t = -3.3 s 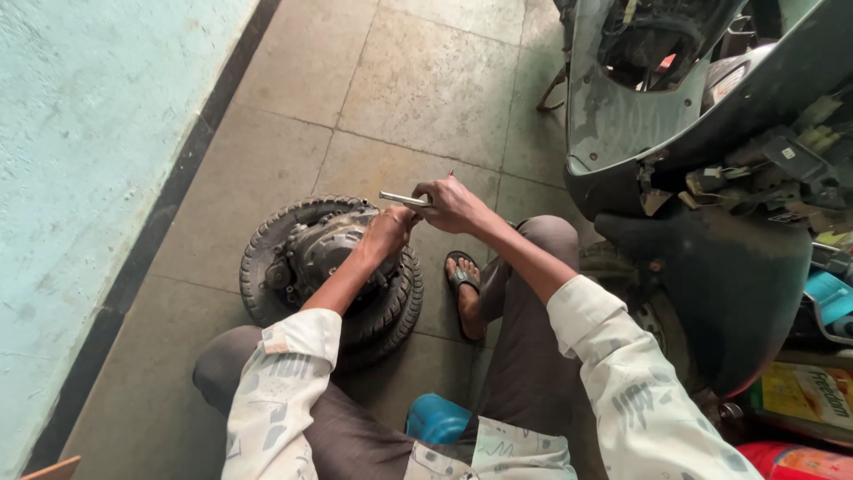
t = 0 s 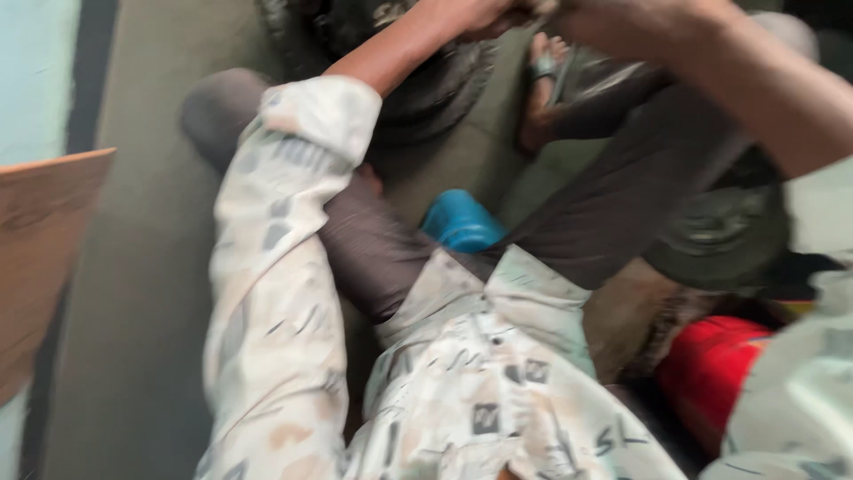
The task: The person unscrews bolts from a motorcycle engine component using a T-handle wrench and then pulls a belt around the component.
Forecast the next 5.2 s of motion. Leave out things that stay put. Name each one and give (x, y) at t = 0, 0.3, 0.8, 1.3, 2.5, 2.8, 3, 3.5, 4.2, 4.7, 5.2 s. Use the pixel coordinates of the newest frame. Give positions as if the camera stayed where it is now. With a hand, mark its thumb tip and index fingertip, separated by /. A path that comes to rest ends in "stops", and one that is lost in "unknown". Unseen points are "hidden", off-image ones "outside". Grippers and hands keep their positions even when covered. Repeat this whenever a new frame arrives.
silver T-handle socket wrench: (536, 8) (530, 25) outside (563, 8) outside outside outside outside outside outside outside
left hand: (513, 17)/(525, 15) (515, 35)/(531, 39) (541, 17)/(543, 9) (542, 17)/(575, 6) (587, 20)/outside (584, 22)/outside (592, 12)/outside (600, 4)/outside outside outside outside
right hand: (573, 21)/(563, 18) (537, 29)/(565, 31) (569, 35)/outside (581, 28)/(586, 16) (647, 8)/outside (652, 17)/outside (658, 21)/outside (667, 19)/outside outside outside outside

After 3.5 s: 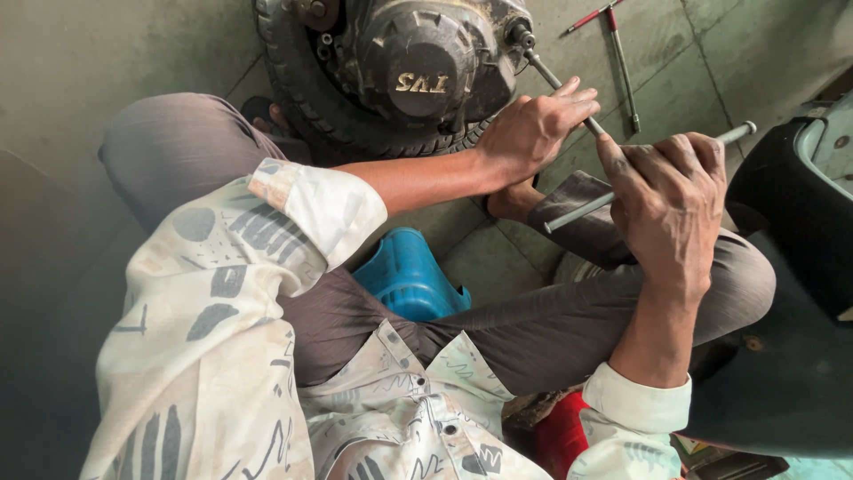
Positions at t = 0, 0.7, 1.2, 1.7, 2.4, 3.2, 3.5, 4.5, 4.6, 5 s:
silver T-handle socket wrench: (590, 125) (586, 105) (577, 93) (601, 86) (644, 128) (544, 99) (549, 104) (535, 106) (553, 114) (549, 125)
left hand: (565, 123)/(590, 104) (569, 100)/(586, 86) (572, 103)/(583, 89) (598, 72)/(610, 70) (606, 129)/(612, 113) (557, 110)/(554, 102) (560, 115)/(564, 98) (559, 116)/(567, 105) (559, 111)/(562, 107) (556, 105)/(545, 125)
right hand: (622, 183)/(606, 142) (607, 139)/(597, 108) (592, 128)/(599, 125) (623, 105)/(617, 92) (668, 127)/(674, 108) (556, 129)/(556, 113) (562, 135)/(559, 119) (552, 151)/(557, 114) (577, 134)/(593, 97) (561, 152)/(572, 126)

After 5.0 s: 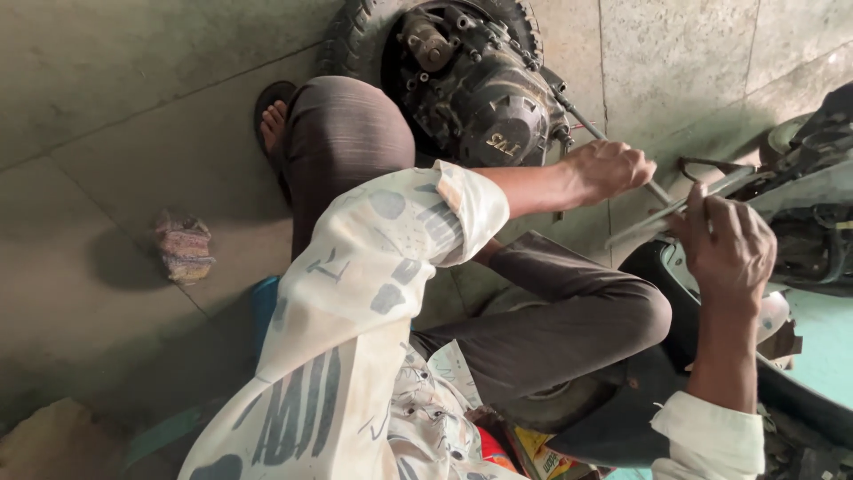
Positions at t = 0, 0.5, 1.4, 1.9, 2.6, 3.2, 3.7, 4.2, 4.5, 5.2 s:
silver T-handle socket wrench: (648, 181) (652, 180) (648, 188) (657, 172) (648, 178) (649, 175) (653, 201) (637, 184) (647, 168) (647, 158)
left hand: (644, 169)/(623, 180) (639, 168)/(628, 175) (648, 174)/(634, 180) (655, 163)/(650, 166) (631, 172)/(649, 164) (647, 167)/(646, 166) (634, 183)/(631, 186) (637, 173)/(623, 175) (629, 164)/(632, 160) (648, 154)/(642, 153)
right hand: (672, 206)/(697, 190) (681, 228)/(706, 213) (709, 213)/(707, 224) (709, 202)/(700, 203) (700, 195)/(699, 181) (686, 207)/(691, 204) (664, 235)/(695, 211) (663, 202)/(683, 222) (686, 183)/(667, 193) (701, 155)/(671, 148)

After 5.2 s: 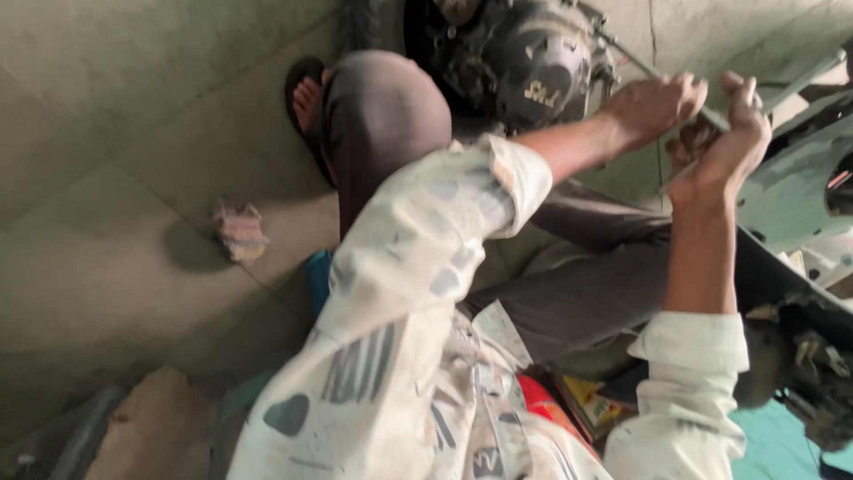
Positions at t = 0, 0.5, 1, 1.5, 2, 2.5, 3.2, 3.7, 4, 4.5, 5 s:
silver T-handle socket wrench: (690, 103) (662, 98) (668, 81) (672, 99) (672, 108) (677, 110) (677, 106) (663, 106) (668, 103) (675, 96) (649, 98)
left hand: (692, 98)/(684, 98) (663, 93)/(676, 85) (691, 91)/(681, 67) (693, 96)/(686, 95) (686, 102)/(670, 114) (678, 104)/(668, 113) (688, 99)/(676, 114) (674, 101)/(680, 98) (683, 93)/(673, 106) (688, 95)/(683, 94) (655, 88)/(639, 108)
right hand: (754, 90)/(718, 88) (672, 113)/(702, 109) (702, 75)/(696, 97) (705, 129)/(701, 117) (702, 150)/(691, 114) (709, 160)/(693, 123) (702, 142)/(697, 115) (678, 136)/(690, 130) (687, 128)/(697, 133) (693, 138)/(695, 117) (669, 130)/(668, 114)

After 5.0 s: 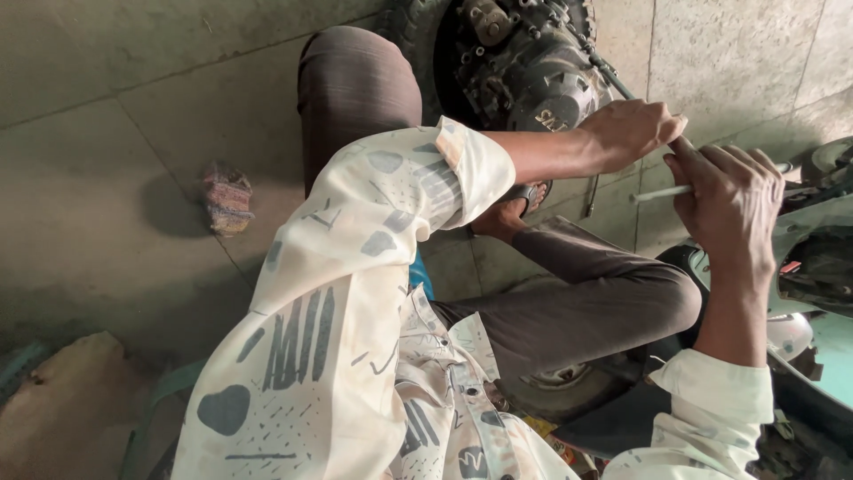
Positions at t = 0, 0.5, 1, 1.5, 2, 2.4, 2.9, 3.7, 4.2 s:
silver T-handle socket wrench: (661, 131) (660, 126) (672, 138) (694, 106) (695, 131) (683, 133) (681, 135) (674, 141) (685, 155)
left hand: (666, 125)/(648, 141) (677, 117)/(651, 140) (657, 125)/(659, 135) (660, 90)/(679, 78) (667, 101)/(675, 91) (677, 130)/(664, 122) (669, 135)/(655, 135) (634, 127)/(633, 130) (639, 130)/(675, 127)
right hand: (677, 161)/(679, 146) (702, 166)/(694, 139) (719, 171)/(750, 164) (724, 147)/(745, 162) (731, 167)/(738, 181) (721, 179)/(724, 208) (721, 170)/(729, 206) (717, 206)/(752, 183) (724, 206)/(742, 213)

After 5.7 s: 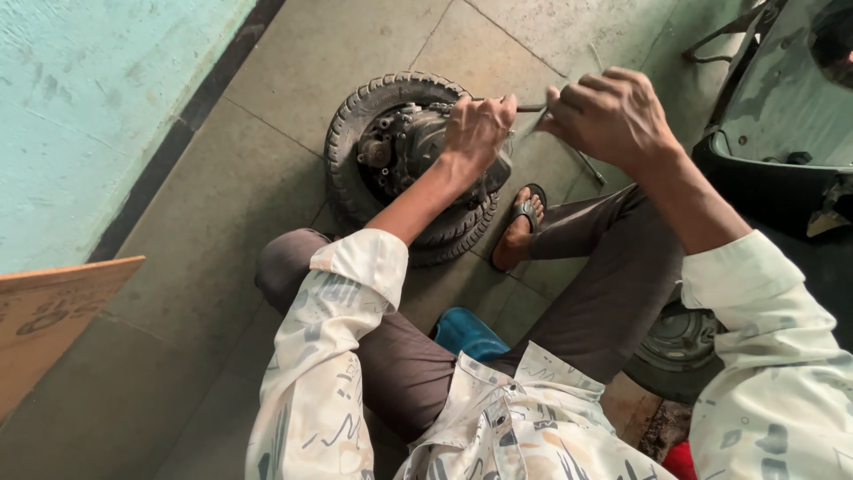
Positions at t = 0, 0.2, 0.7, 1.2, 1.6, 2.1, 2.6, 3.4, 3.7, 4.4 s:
right hand: (533, 121)/(562, 105) (534, 96)/(568, 117) (542, 97)/(575, 115) (554, 113)/(585, 128) (544, 109)/(565, 108) (545, 111)/(575, 120) (542, 110)/(567, 118) (541, 114)/(551, 78) (538, 96)/(563, 116) (552, 106)/(565, 89)

